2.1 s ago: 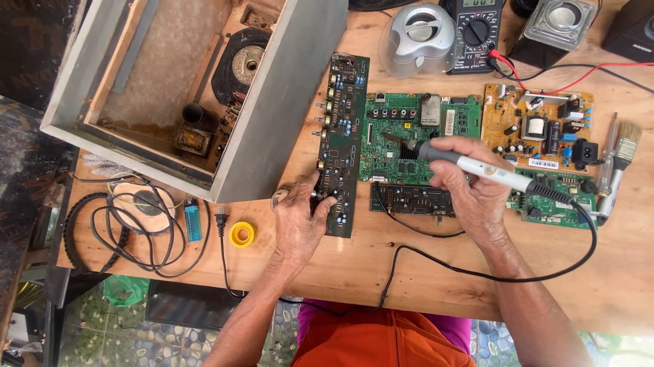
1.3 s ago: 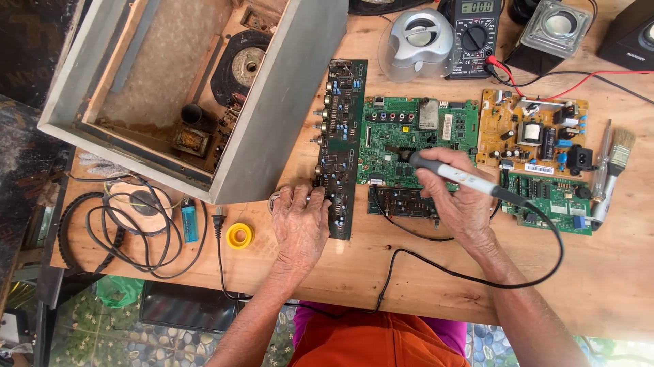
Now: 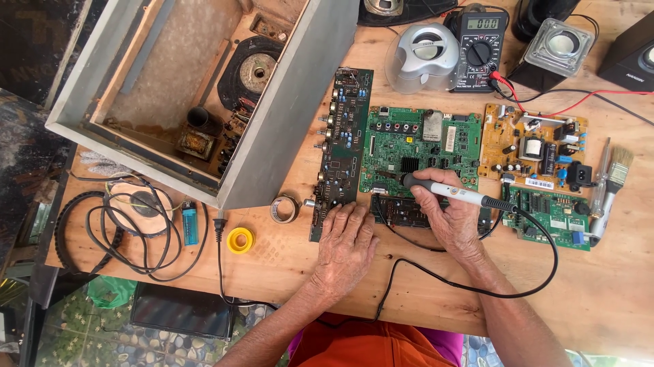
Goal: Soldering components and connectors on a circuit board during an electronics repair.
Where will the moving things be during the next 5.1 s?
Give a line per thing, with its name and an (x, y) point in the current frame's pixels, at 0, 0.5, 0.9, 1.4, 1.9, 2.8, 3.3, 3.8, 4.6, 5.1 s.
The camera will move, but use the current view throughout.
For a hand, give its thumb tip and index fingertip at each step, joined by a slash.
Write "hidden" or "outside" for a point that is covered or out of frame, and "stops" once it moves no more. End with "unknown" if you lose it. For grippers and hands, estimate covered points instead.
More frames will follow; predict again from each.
white and gray soldering iron: (448, 191) (448, 191) (438, 205) (436, 222) (439, 222) (437, 222) stops
right hand: (418, 186)/(420, 173) (415, 180)/(418, 170) (404, 190)/(406, 184) (400, 197)/(406, 195) (404, 197)/(409, 196) stops

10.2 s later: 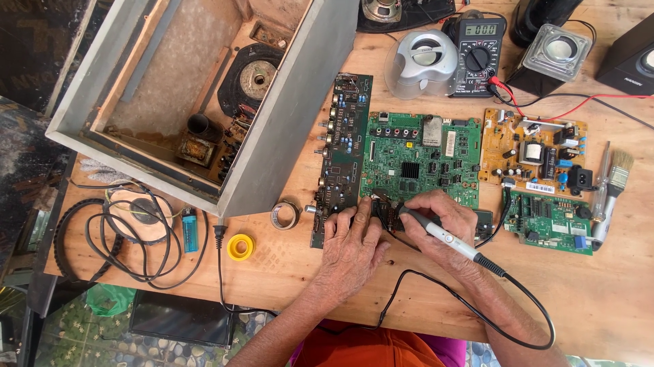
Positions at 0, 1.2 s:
white and gray soldering iron: (437, 231) (421, 248)
right hand: (404, 208)/(407, 202) (390, 222)/(393, 216)

